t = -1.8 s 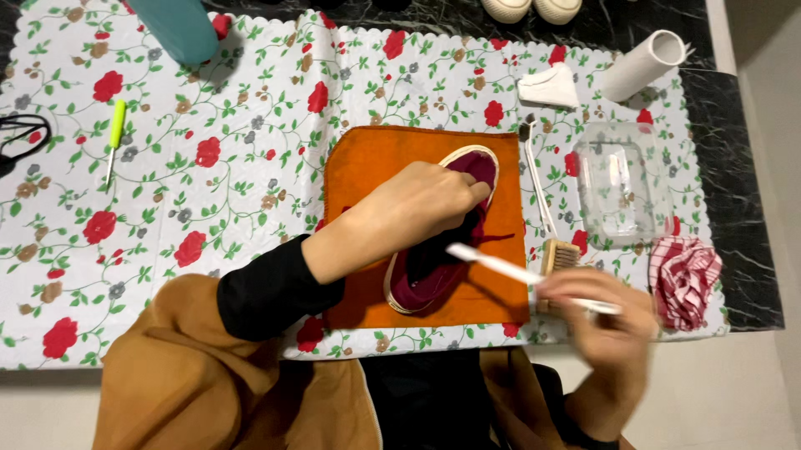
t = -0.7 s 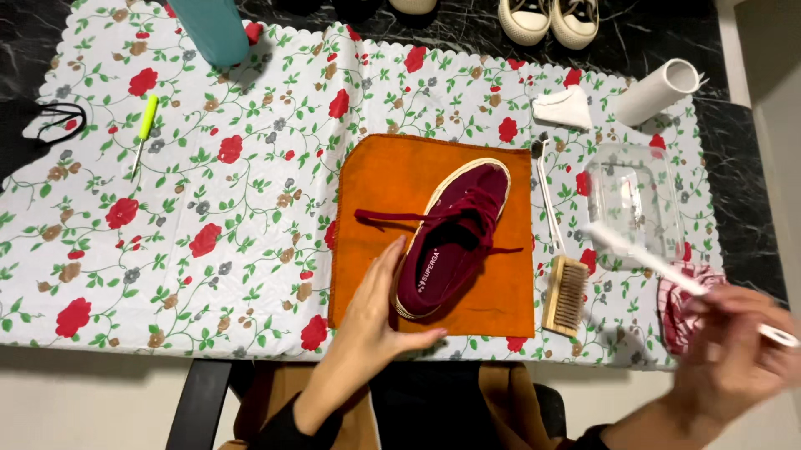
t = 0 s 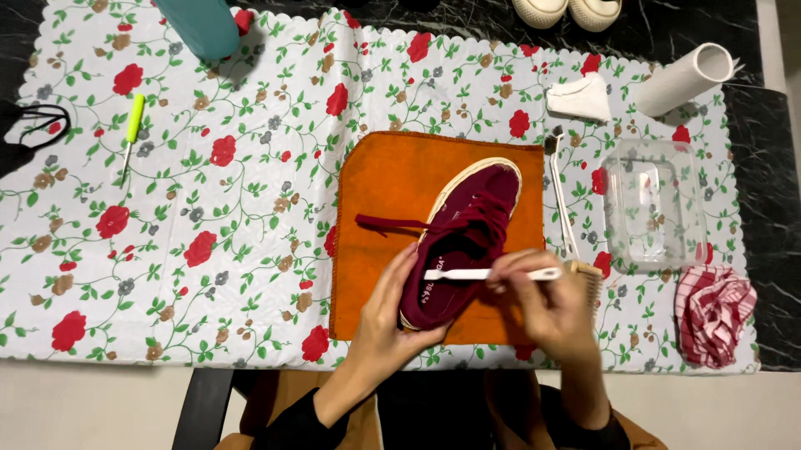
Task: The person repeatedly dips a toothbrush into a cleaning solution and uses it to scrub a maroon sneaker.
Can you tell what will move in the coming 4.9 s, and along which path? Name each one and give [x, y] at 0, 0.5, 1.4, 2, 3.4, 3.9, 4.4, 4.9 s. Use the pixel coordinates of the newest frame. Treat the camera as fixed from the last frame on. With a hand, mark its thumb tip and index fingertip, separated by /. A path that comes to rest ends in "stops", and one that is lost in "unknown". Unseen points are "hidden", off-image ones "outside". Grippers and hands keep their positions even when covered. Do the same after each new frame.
white toothbrush with blue bristles: [492, 274] [509, 269] [496, 309] [499, 285] [474, 316] [470, 337] [464, 334] [457, 305]
right hand: [511, 275]/[501, 277] [537, 275]/[524, 278] [512, 333]/[503, 329] [512, 304]/[504, 303] [474, 345]/[473, 339] [466, 365]/[462, 351] [465, 352]/[455, 344] [440, 301]/[443, 323]

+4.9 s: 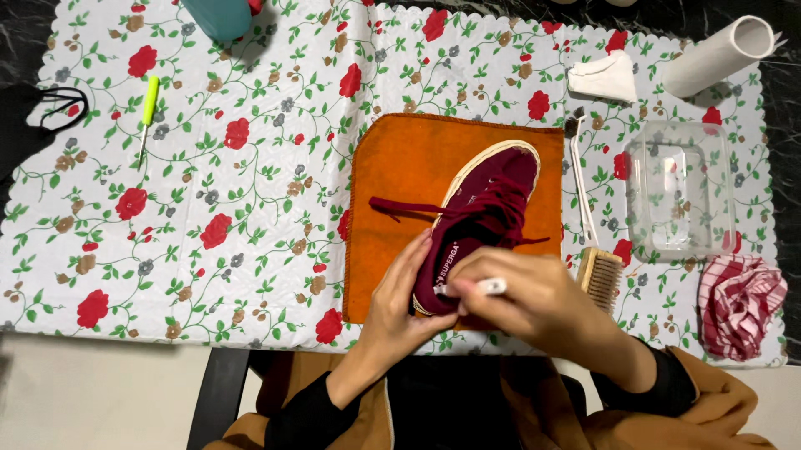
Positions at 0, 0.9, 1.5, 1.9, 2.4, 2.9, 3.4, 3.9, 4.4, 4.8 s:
white toothbrush with blue bristles: [471, 288] [469, 249] [495, 223] [492, 218] [505, 209] [517, 225] [509, 230] [493, 227] [485, 232] [489, 250]
right hand: [453, 282]/[455, 305] [452, 237]/[464, 263] [489, 210]/[492, 228] [482, 201]/[484, 219] [496, 198]/[499, 211] [498, 219]/[498, 224] [490, 221]/[488, 224] [477, 218]/[477, 235] [473, 221]/[466, 243] [494, 246]/[475, 263]

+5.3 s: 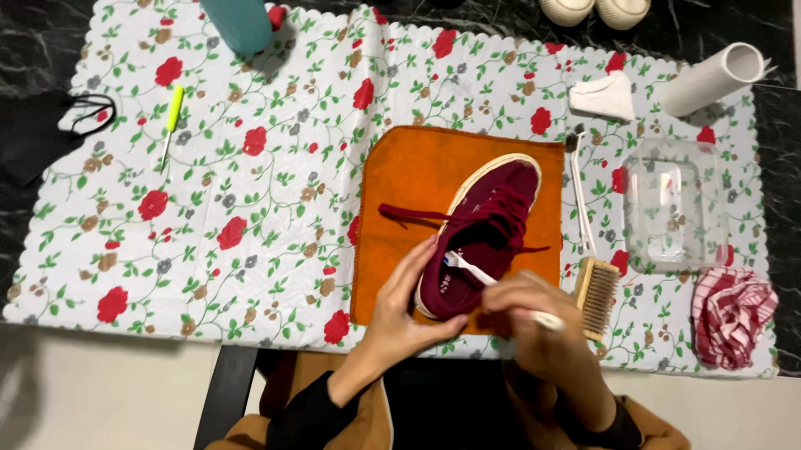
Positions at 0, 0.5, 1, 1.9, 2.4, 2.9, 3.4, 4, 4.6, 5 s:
maroon sneaker: [479, 238] [472, 236] [472, 236] [472, 236] [476, 233] [469, 233] [465, 227] [468, 243] [442, 225] [448, 241]
white toothbrush with blue bristles: [501, 289] [591, 243] [558, 230] [490, 227] [523, 232] [622, 215] [717, 240] [715, 276] [714, 236] [632, 225]
left hand: [467, 319]/[439, 246] [365, 232]/[397, 201] [383, 226]/[387, 209] [466, 296]/[462, 287] [497, 326]/[491, 274] [512, 286]/[488, 273] [488, 259]/[478, 268] [475, 274]/[471, 285] [463, 257]/[455, 263] [459, 278]/[450, 278]
right hand: [514, 307]/[490, 306] [550, 267]/[555, 260] [513, 262]/[515, 243] [476, 294]/[470, 280] [498, 291]/[495, 273] [608, 270]/[595, 244] [750, 275]/[719, 247] [782, 267]/[716, 287] [761, 267]/[730, 255] [639, 262]/[642, 236]

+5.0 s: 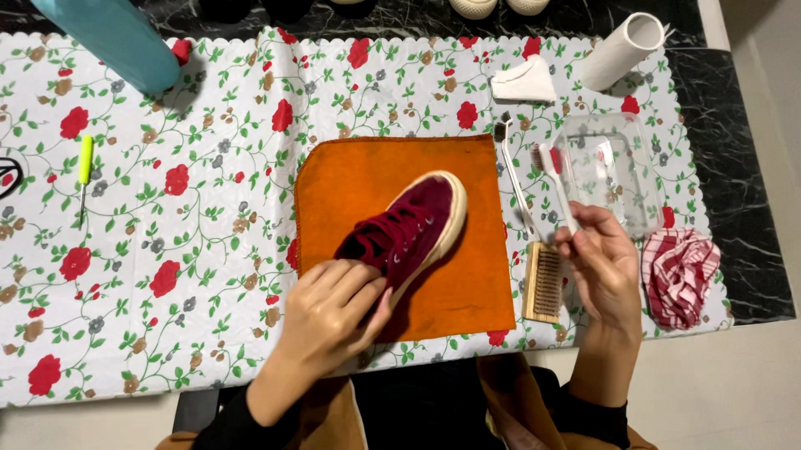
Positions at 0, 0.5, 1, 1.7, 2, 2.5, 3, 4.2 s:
maroon sneaker: [396, 247] [377, 265] [371, 260] stops
white toothbrush with blue bristles: [564, 204] [505, 275] [495, 256] [493, 258] [492, 265] [459, 282] [485, 255] [493, 270]
left hand: [392, 287]/[383, 288] [353, 292]/[346, 300] [346, 280]/[344, 287] [345, 283]/[342, 291] [342, 279]/[338, 287] [337, 267]/[329, 285] [340, 266]/[333, 281] [342, 311]/[264, 249]
right hand: [577, 238]/[576, 213] [513, 277]/[503, 274] [497, 257]/[499, 255] [496, 256]/[498, 255] [496, 263]/[499, 265] [464, 281]/[467, 283] [488, 258]/[490, 258] [491, 271]/[494, 275]

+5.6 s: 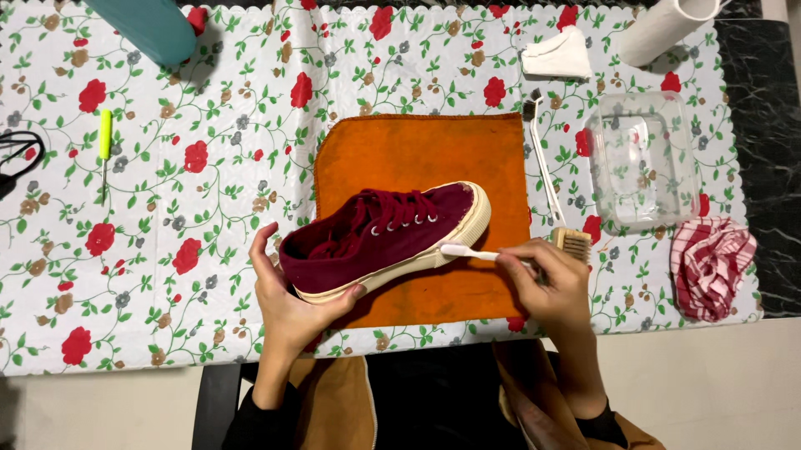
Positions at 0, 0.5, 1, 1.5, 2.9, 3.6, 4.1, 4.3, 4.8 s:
white toothbrush with blue bristles: [497, 256] [497, 252] [487, 248] [512, 237] [690, 205] [580, 199] [535, 207] [524, 212] [527, 206]
right hand: [497, 254]/[500, 256] [497, 251]/[501, 254] [496, 249]/[498, 252] [515, 236]/[515, 241] [695, 204]/[712, 220] [596, 207]/[593, 196] [539, 210]/[538, 212] stops

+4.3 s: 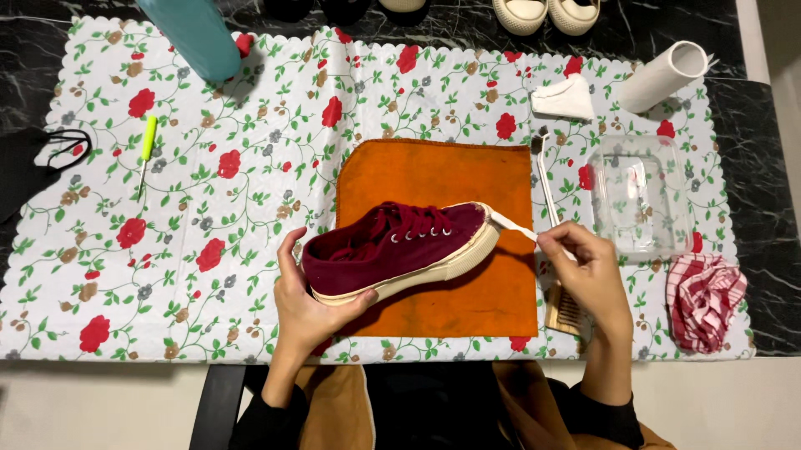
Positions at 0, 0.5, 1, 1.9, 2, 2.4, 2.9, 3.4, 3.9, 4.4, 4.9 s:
maroon sneaker: [400, 252] [400, 252] [398, 249] [397, 250] [398, 250] [401, 255] [406, 264] [414, 274] [414, 275] [417, 277] [424, 266]
white toothbrush with blue bristles: [533, 235] [536, 230] [533, 231] [540, 229] [531, 244] [540, 235] [540, 237] [542, 242] [515, 236] [511, 222] [507, 197]
left hand: [371, 295]/[301, 231] [372, 296]/[301, 230] [369, 293]/[300, 228] [368, 291]/[302, 229] [368, 291]/[302, 229] [375, 297]/[302, 231] [379, 309]/[305, 240] [386, 318]/[326, 255] [386, 325]/[334, 253] [387, 324]/[359, 269] [377, 287]/[369, 273]
right hand: [540, 239]/[538, 243] [545, 236]/[542, 240] [538, 236]/[539, 238] [545, 233]/[546, 237] [534, 248]/[537, 250] [545, 241]/[546, 242] [545, 241]/[545, 246] [547, 243]/[549, 255] [519, 238]/[519, 248] [524, 222]/[500, 236] [523, 200]/[506, 219]

